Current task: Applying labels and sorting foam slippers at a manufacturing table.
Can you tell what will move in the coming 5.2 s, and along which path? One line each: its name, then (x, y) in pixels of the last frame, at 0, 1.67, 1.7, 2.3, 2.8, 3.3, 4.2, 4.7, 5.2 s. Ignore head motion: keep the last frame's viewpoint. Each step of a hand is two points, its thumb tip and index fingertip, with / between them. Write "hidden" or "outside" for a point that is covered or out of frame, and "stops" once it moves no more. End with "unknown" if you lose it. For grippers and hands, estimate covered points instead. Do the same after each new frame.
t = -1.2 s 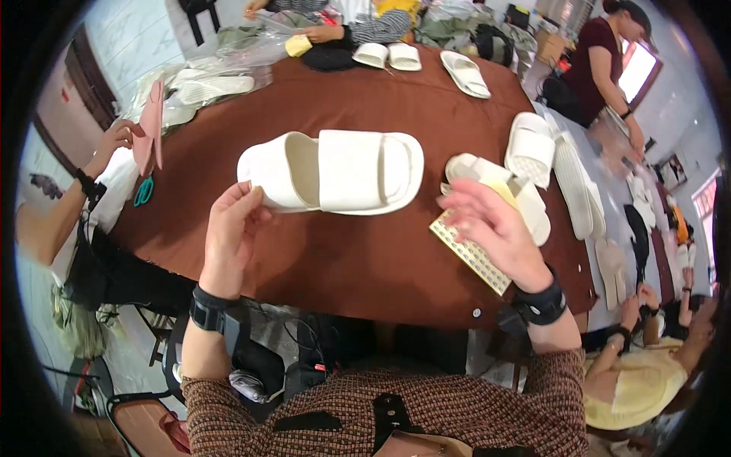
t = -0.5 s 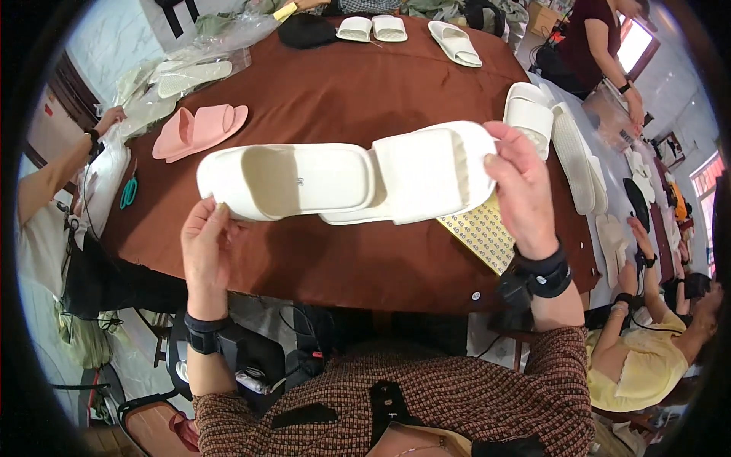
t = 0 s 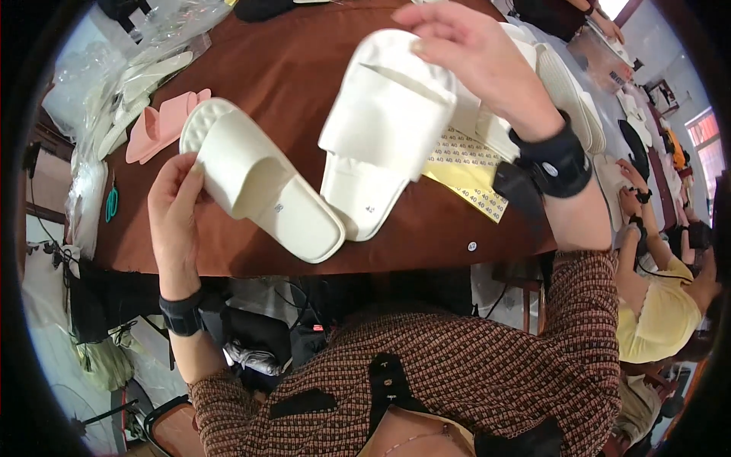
white foam slipper, size 36: (260, 181) (287, 157) stops
white foam slipper, size 42: (377, 135) (355, 140) stops
small round size 42 sticker: (370, 209) (377, 182) (376, 181) (378, 180) (378, 179) (377, 180) (354, 178) (353, 175) (355, 171)
left hand: (193, 166)/(199, 155) (356, 229)/(352, 201) (357, 230)/(352, 201) (359, 233)/(352, 201) (358, 233)/(352, 201) (357, 232)/(353, 200) (360, 229)/(349, 185) stops
right hand: (418, 49)/(397, 24) (384, 179)/(372, 165) (385, 179)/(373, 164) (387, 174)/(375, 156) (384, 170)/(373, 153) (382, 172)/(372, 155) (358, 166)/(352, 155) stops

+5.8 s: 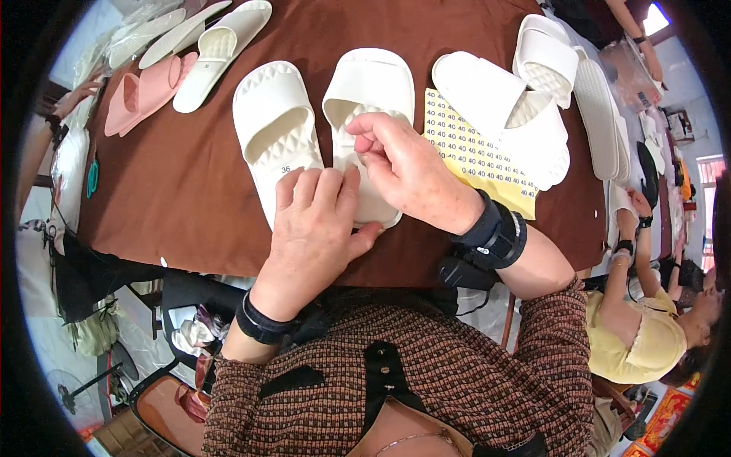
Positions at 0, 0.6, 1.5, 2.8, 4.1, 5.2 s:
white foam slipper, size 36: (278, 135) (278, 135) (278, 135) (278, 135) (278, 135) (271, 155)
white foam slipper, size 42: (365, 123) (365, 123) (365, 123) (365, 123) (372, 140) (397, 178)
small round size 42 sticker: hidden hidden hidden (354, 172) (353, 168) (349, 246)
left hand: (362, 228)/(356, 173) (366, 224)/(356, 172) (357, 211)/(357, 168) (268, 204)/(259, 187) (269, 203)/(261, 185) (273, 132)/(278, 81)
right hand: (366, 153)/(357, 129) (376, 150)/(358, 125) (374, 152)/(363, 131) (382, 183)/(368, 164) (379, 100)/(385, 77) (461, 176)/(479, 157)

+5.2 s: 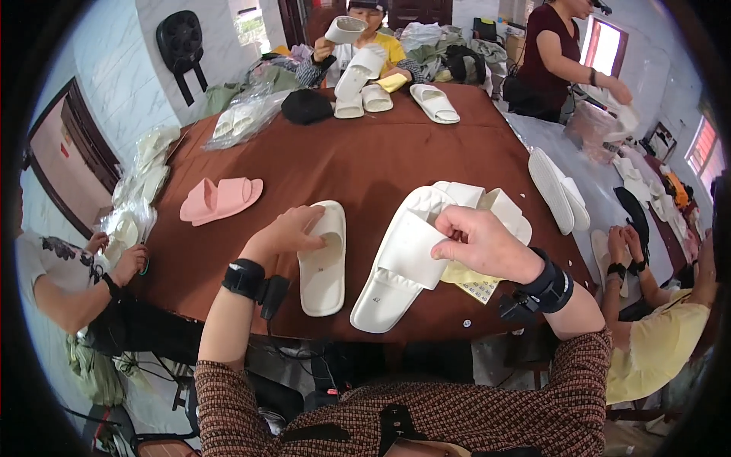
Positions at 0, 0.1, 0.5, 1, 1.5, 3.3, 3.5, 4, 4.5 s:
white foam slipper, size 36: (322, 258) (326, 257) (326, 252) (306, 252) (319, 253) (489, 164) stops
white foam slipper, size 42: (402, 260) (406, 249) (397, 210) (373, 237) (359, 244) (518, 177) stops
pink foam slipper: (204, 203) (204, 203) (204, 203) (204, 203) (204, 203) (204, 203) (204, 204) (216, 209) (294, 234)
pink foam slipper: (234, 197) (234, 197) (234, 197) (234, 197) (234, 197) (234, 197) (235, 196) (250, 201) (342, 245)
small round size 42 sticker: (376, 302) (375, 287) (368, 212) (340, 233) hidden hidden hidden hidden hidden
left hand: (322, 244)/(324, 210) (319, 242)/(317, 207) (309, 240)/(287, 219) (283, 248)/(267, 235) (290, 251)/(276, 241) (233, 232)/(220, 216) (234, 218)/(221, 204) (242, 203)/(243, 209) (325, 257)/(329, 238)
right hand: (436, 251)/(446, 238) (442, 242)/(452, 232) (441, 196)/(446, 199) (410, 217)/(415, 225) (382, 231)/(385, 240) (518, 216)/(511, 199) (512, 227)/(504, 209) (503, 250)/(493, 232) (431, 274)/(421, 252)

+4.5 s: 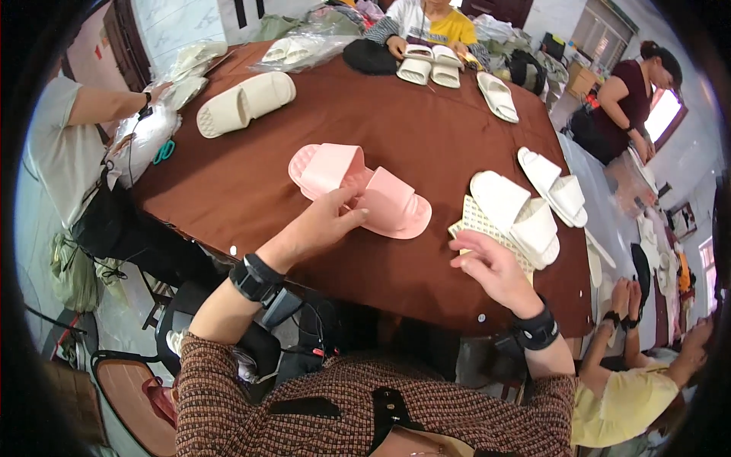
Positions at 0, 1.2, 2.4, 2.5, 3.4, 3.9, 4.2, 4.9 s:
pink foam slipper: (337, 177) (337, 214) (361, 223) (360, 224) (364, 215) stops
pink foam slipper: (385, 203) (398, 239) (444, 211) (434, 208) (422, 230) stops
left hand: (362, 211)/(370, 193) (321, 240)/(313, 214) (338, 221)/(353, 178) (342, 219)/(355, 177) (369, 288)/(373, 233) (382, 289)/(393, 261) (394, 299)/(405, 269) (396, 296)/(405, 269)
right hand: (464, 261)/(459, 236) (449, 239)/(434, 238) (467, 142)/(460, 141) (449, 133)/(443, 128) (439, 254)/(435, 243) stops

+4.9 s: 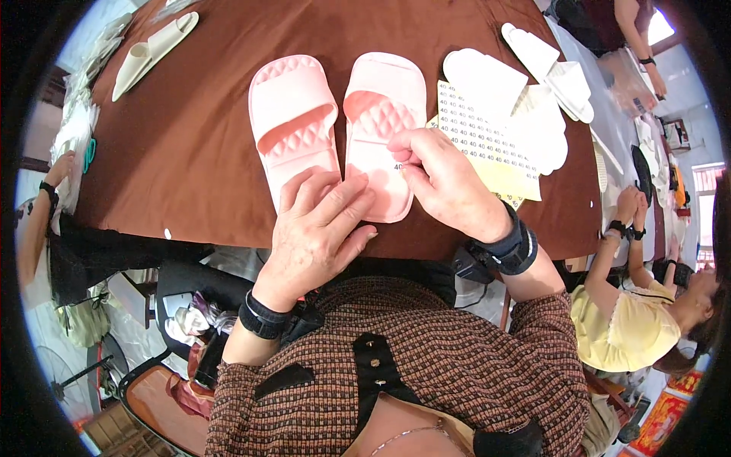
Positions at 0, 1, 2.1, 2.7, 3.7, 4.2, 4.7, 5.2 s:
small round size 40 sticker: (399, 166) hidden hidden (400, 167) (400, 168) (413, 163) (377, 161) (376, 160)
right hand: (406, 164)/(399, 148) (401, 160)/(386, 140) (407, 167)/(385, 140) (409, 157)/(395, 137) (408, 162)/(394, 142) (420, 156)/(408, 137) (381, 147)/(367, 128) (374, 143)/(363, 127)

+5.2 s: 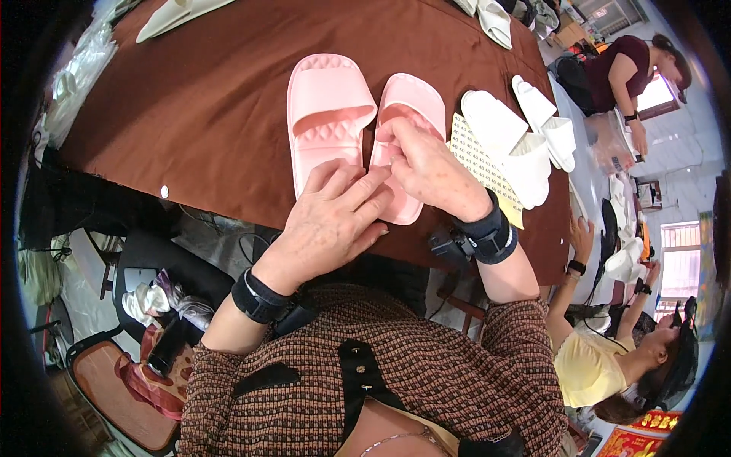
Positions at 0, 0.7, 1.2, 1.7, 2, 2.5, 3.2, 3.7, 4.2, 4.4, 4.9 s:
pink foam slipper: (329, 128) (329, 128) (329, 128) (329, 128) (329, 128) (329, 128) (329, 128) (322, 138) (318, 143) (317, 145) (276, 64)
pink foam slipper: (405, 137) (405, 137) (405, 137) (405, 137) (405, 137) (405, 137) (418, 144) (397, 145) (408, 156) (409, 154) (454, 61)
small round size 40 sticker: (393, 167) (390, 166) (391, 167) (390, 167) (390, 167) (390, 167) (394, 168) (373, 169) (371, 175) (370, 179) (430, 38)
right hand: (394, 153)/(388, 136) (400, 152)/(396, 140) (402, 202)/(394, 178) (399, 198)/(390, 174) (410, 182)/(399, 163) (415, 185)/(406, 162) (444, 122)/(446, 94) (407, 124)/(412, 85) (424, 123)/(423, 100) (430, 123)/(425, 111) (510, 86)/(499, 91)

